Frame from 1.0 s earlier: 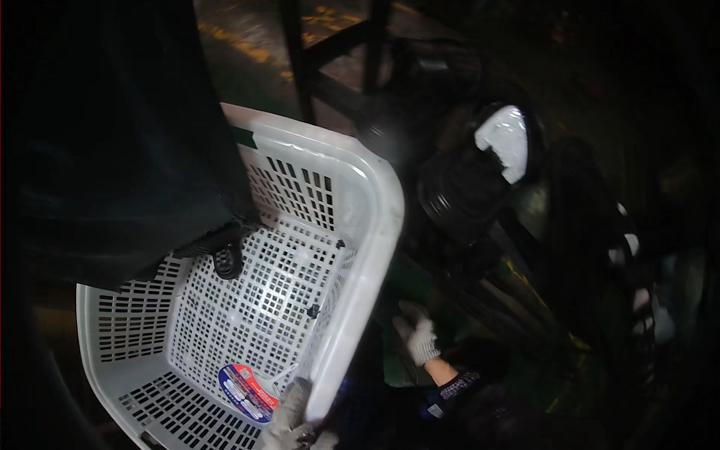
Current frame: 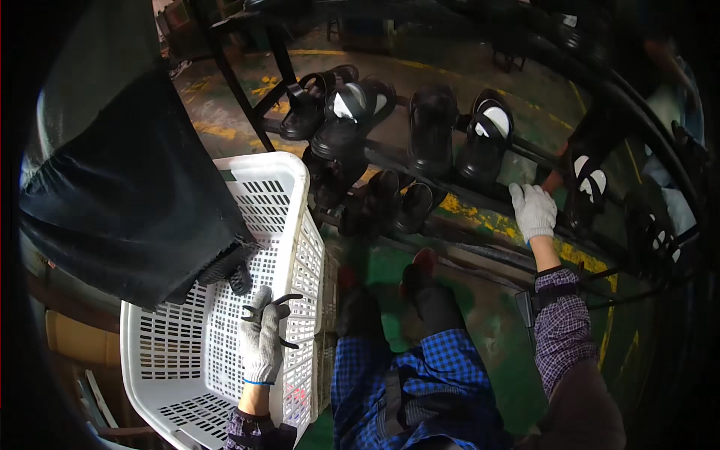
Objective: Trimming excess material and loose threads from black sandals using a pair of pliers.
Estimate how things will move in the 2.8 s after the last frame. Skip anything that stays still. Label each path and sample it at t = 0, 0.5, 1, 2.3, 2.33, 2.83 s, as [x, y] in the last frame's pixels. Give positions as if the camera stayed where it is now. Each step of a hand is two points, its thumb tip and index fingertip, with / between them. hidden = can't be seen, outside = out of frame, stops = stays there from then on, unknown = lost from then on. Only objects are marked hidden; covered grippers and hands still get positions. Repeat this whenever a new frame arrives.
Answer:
pliers: [273, 316] [271, 326] [217, 324] hidden hidden [264, 184]
black metal shoe rack: [461, 186] [472, 161] [458, 140] [399, 57] stops
black sandal: hidden hidden hidden [212, 258] [224, 247] [364, 109]
left hand: [269, 308]/[266, 291] [273, 320]/[267, 300] [203, 313]/[212, 298] [209, 294]/[207, 293] [214, 284]/[211, 283] [285, 168]/[295, 181]
right hand: [515, 186]/[523, 193] [526, 159]/[534, 165] [508, 185]/[518, 166] [236, 263]/[252, 231] [246, 254]/[257, 221] [405, 104]/[351, 137]

